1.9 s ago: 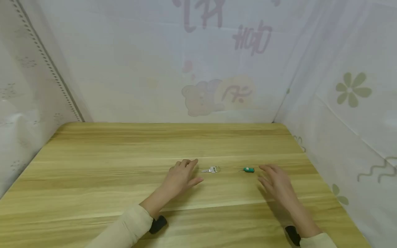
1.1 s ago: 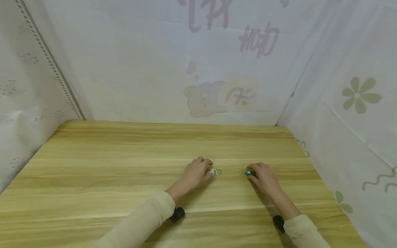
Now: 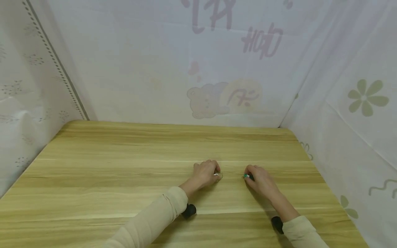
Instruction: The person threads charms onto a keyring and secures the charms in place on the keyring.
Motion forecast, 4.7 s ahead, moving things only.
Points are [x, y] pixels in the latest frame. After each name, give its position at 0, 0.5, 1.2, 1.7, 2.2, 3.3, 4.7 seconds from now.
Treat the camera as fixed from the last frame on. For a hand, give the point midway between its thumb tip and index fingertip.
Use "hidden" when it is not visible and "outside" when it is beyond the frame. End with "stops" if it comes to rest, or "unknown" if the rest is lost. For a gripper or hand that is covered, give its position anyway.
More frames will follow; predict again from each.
silver key on a keyring: [217, 175] [219, 175] [219, 175] [223, 178] [225, 178] stops
small green charm: [248, 176] [247, 176] [241, 175] [236, 174] [235, 175] hidden [239, 176]
right hand: [241, 179] [239, 178] [234, 178] [229, 176] [226, 178] [226, 179] [227, 176]

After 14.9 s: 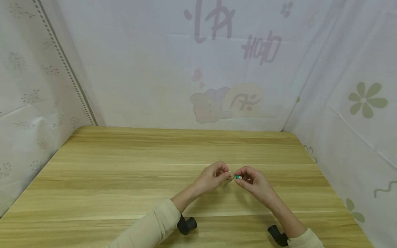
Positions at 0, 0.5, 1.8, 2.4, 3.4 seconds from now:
silver key on a keyring: [230, 175] [228, 178] [224, 182] [221, 183] [221, 182]
left hand: [225, 176] [223, 176] [222, 186] [219, 188] [217, 186]

